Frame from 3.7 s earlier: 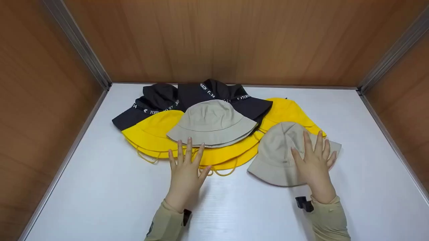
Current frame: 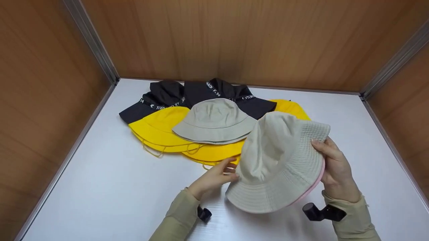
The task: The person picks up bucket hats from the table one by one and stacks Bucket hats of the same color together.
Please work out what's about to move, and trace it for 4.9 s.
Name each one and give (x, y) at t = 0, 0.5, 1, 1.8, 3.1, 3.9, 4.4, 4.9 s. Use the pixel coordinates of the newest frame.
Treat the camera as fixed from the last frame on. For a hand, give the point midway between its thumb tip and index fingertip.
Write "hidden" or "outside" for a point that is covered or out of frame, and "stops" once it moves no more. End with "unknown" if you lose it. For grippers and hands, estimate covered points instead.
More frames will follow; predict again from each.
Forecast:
beige bucket hat with pink lining: hidden (272, 163) (263, 159) (239, 163) (167, 178) (157, 184) stops
left hand: (236, 166) (241, 176) (225, 165) (204, 160) (137, 175) (119, 179) (118, 180) unknown

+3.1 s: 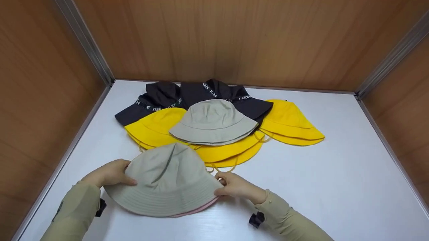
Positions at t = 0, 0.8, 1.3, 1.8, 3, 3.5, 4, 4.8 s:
beige bucket hat with pink lining: (164, 181) (154, 188) (153, 188) (155, 189) stops
left hand: (133, 178) (115, 182) (115, 183) unknown
right hand: (210, 191) (193, 194) (197, 195) (199, 196) (252, 163) (258, 160) stops

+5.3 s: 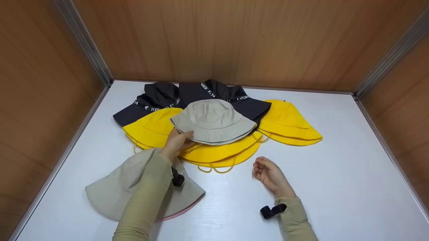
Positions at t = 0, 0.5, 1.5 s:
plain beige bucket hat: (212, 123) (213, 121) (211, 114)
left hand: (186, 127) (188, 129) (197, 122)

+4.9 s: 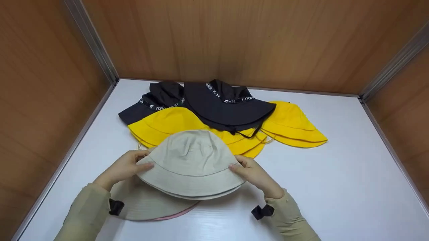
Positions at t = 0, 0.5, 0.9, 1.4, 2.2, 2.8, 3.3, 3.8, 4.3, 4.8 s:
plain beige bucket hat: (192, 165) (168, 173) (158, 179) (149, 181) stops
left hand: (153, 162) (130, 170) (117, 173) (106, 179) (108, 180) (106, 181) (103, 179) (100, 177) (136, 166) (193, 154)
right hand: (223, 162) (201, 171) (190, 179) (183, 184) (190, 189) (192, 192) (195, 193) (203, 185) (238, 166) (249, 160)

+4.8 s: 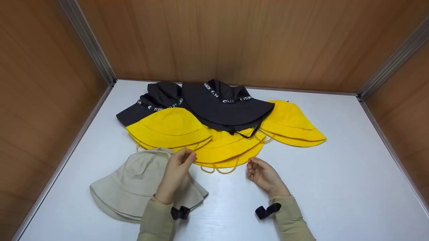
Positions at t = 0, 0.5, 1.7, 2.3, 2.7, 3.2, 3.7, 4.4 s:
left hand: (192, 155) (204, 155) (197, 155) stops
right hand: (248, 160) (249, 160) (224, 129) (204, 131) (203, 133) (202, 136) (199, 132) unknown

